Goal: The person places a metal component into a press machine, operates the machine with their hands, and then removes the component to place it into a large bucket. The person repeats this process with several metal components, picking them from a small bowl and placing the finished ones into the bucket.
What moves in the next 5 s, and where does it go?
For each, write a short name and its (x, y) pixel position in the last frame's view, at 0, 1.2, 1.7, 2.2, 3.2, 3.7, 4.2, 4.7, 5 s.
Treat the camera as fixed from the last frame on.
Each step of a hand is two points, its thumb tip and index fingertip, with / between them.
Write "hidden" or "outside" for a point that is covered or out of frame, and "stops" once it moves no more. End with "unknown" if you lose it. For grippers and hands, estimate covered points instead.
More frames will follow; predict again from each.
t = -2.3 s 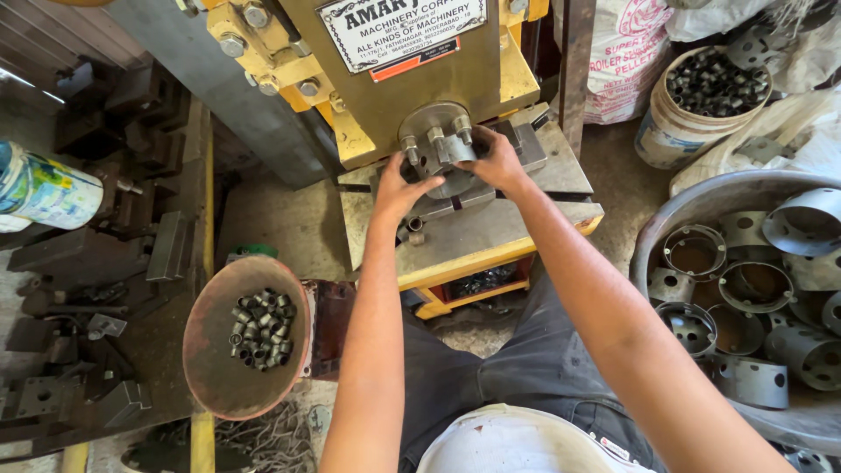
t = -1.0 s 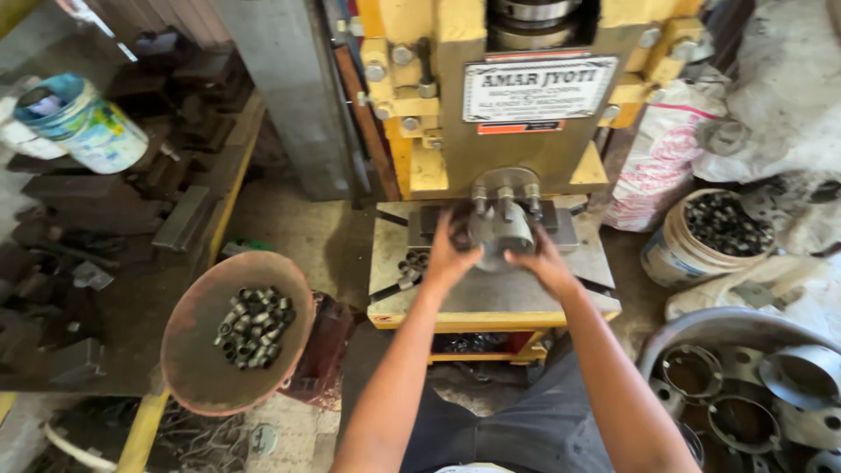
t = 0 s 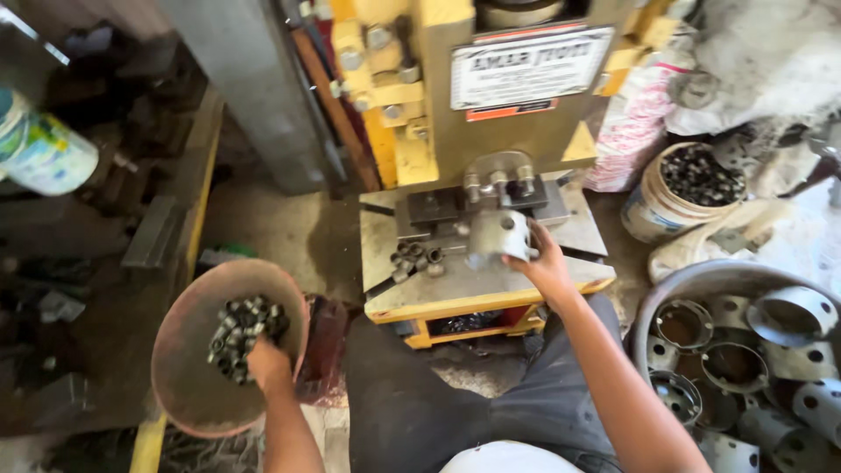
perforated metal cylinder: (501, 239) (491, 212) (485, 213) (489, 210) (488, 212) (493, 210) (472, 297) (471, 308) (495, 263)
small metal bushing: (259, 342) (452, 203) hidden hidden (451, 210) (453, 211) hidden hidden hidden
left hand: (269, 344)/(265, 333) (471, 199)/(454, 194) (464, 196)/(452, 193) (473, 194)/(459, 183) (480, 226)/(458, 199) (474, 226)/(454, 192) (347, 288)/(323, 278) (270, 367)/(267, 364) (283, 361)/(259, 346)
right hand: (503, 259)/(524, 218) (491, 219)/(498, 189) (493, 215)/(503, 184) (494, 213)/(504, 187) (496, 214)/(503, 193) (497, 218)/(512, 181) (486, 316)/(488, 277) (485, 332)/(496, 287) (508, 292)/(522, 239)

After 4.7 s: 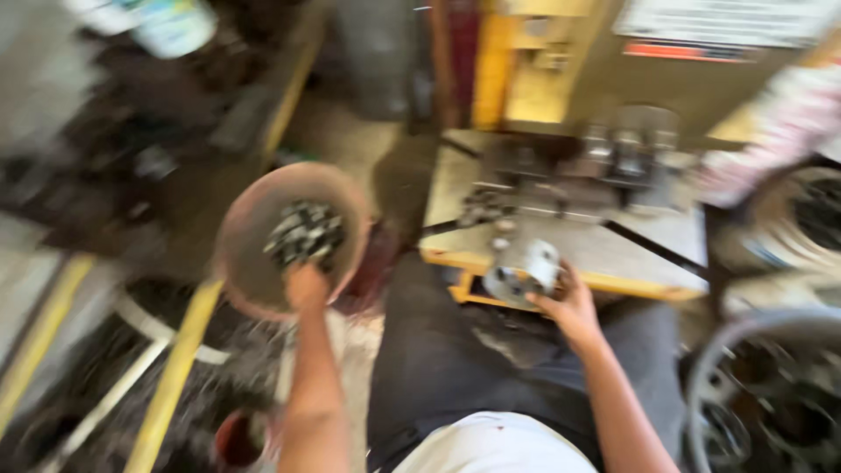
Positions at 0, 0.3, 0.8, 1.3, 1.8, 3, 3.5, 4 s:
perforated metal cylinder: (523, 273) (565, 234) (572, 177) (579, 180) (574, 180) (584, 182) (578, 181) (575, 181)
small metal bushing: hidden (305, 255) (418, 201) (542, 162) hidden hidden hidden hidden
left hand: (316, 274)/(314, 272) (329, 273)/(311, 253) (438, 204)/(423, 192) (569, 162)/(556, 150) (565, 158)/(540, 163) (568, 155)/(560, 151) (563, 157)/(554, 152) (557, 162)/(540, 154)
right hand: (531, 300)/(556, 260) (570, 266)/(602, 217) (579, 185)/(595, 162) (579, 186)/(610, 153) (581, 187)/(600, 156) (590, 185)/(603, 160) (582, 188)/(613, 154) (590, 187)/(605, 159)

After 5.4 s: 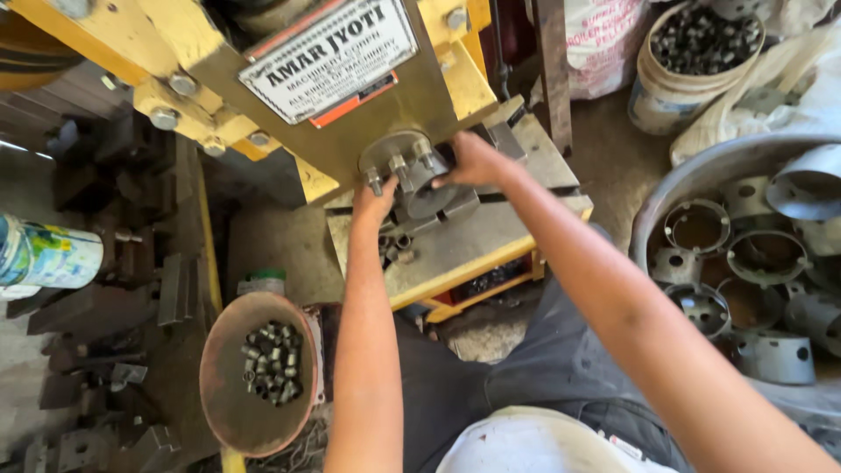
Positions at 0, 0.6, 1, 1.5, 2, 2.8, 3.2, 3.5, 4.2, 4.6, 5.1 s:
perforated metal cylinder: (427, 181) (429, 176) (428, 176) (426, 176) (426, 178) (426, 254) (404, 286) (386, 305) (406, 281) (416, 197) (422, 177)
small metal bushing: hidden hidden hidden hidden hidden hidden hidden hidden (317, 297) (360, 228) (382, 180)
left hand: (398, 171)/(381, 162) (402, 172)/(388, 173) (403, 172)/(394, 175) (411, 197)/(397, 182) (418, 198)/(394, 173) (394, 287)/(372, 250) (308, 360)/(272, 357) (306, 363)/(286, 358) (329, 298)/(321, 283) (376, 231)/(360, 216) (401, 170)/(387, 168)
right hand: (435, 185)/(432, 138) (436, 178)/(434, 137) (436, 177)/(435, 134) (434, 176)/(434, 135) (433, 173)/(435, 135) (441, 279)/(443, 225) (431, 311)/(425, 246) (421, 317)/(397, 271) (426, 298)/(417, 244) (433, 212)/(437, 161) (430, 187)/(438, 152)

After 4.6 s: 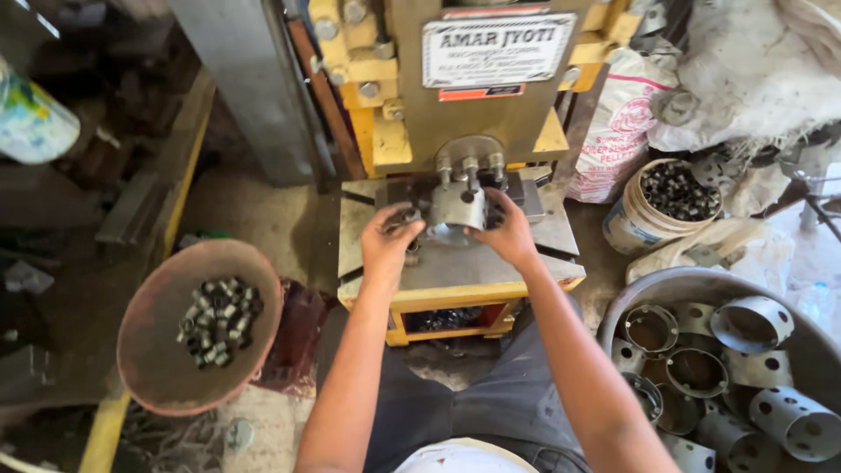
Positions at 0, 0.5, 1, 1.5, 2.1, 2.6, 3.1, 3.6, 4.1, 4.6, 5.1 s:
perforated metal cylinder: (456, 213) (466, 199) (463, 197) (465, 198) (466, 199) (467, 198) (466, 199) (478, 256) (559, 316) (757, 457) hidden
small metal bushing: (405, 218) (432, 187) hidden hidden (425, 194) (426, 193) (427, 192) hidden hidden hidden hidden
left hand: (419, 226)/(408, 207) (454, 185)/(439, 179) (452, 181)/(434, 178) (452, 183)/(439, 177) (450, 212)/(433, 174) (451, 210)/(434, 176) (451, 210)/(441, 177) (459, 278)/(435, 233) (534, 305)/(536, 292) (567, 337)/(576, 329) (501, 325)/(506, 314)
right hand: (467, 231)/(486, 190) (470, 210)/(484, 185) (467, 207)/(483, 175) (472, 202)/(486, 174) (475, 202)/(486, 175) (476, 203)/(489, 175) (474, 203)/(489, 177) (519, 273)/(524, 232) (587, 339)/(582, 318) outside (754, 407)/(794, 407)

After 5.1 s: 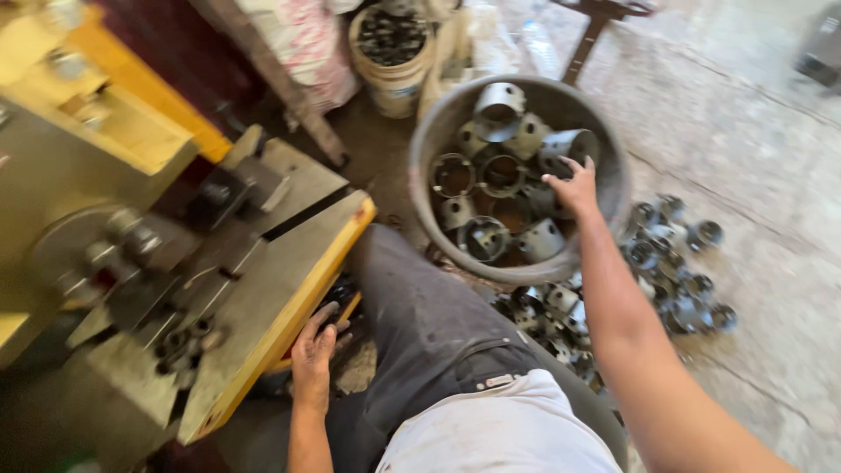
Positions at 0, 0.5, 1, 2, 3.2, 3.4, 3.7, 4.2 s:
perforated metal cylinder: (568, 152) (366, 255) outside (188, 280) (192, 257) stops
small metal bushing: hidden hidden hidden outside (140, 290) (147, 283) hidden hidden
left hand: (332, 328)/(332, 307) (338, 373)/(279, 340) outside/(239, 462) outside (157, 266)/(123, 270) (158, 259)/(153, 265) stops
right hand: (546, 174)/(563, 151) (410, 265)/(397, 243) (315, 443)/(266, 391) (231, 265)/(209, 225) (218, 260)/(191, 215) (219, 261)/(193, 215) (219, 265)/(189, 214) (203, 259)/(185, 221)

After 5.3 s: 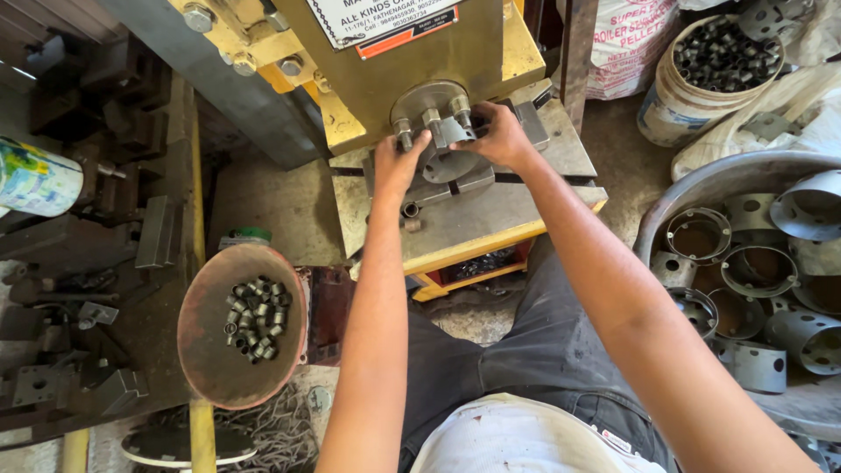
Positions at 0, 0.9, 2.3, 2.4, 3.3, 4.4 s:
perforated metal cylinder: (448, 145) (447, 148) (426, 250) (431, 254) (452, 147) (453, 145)
small metal bushing: hidden hidden hidden (271, 329) (384, 211) (412, 142)
left hand: (428, 136)/(415, 136) (435, 165)/(410, 141) (294, 329)/(267, 318) (291, 330)/(275, 323) (401, 211)/(382, 198) (431, 132)/(412, 135)
right hand: (453, 148)/(463, 117) (455, 149)/(467, 117) (452, 267)/(451, 222) (451, 273)/(451, 228) (467, 150)/(487, 114) (459, 154)/(467, 121)

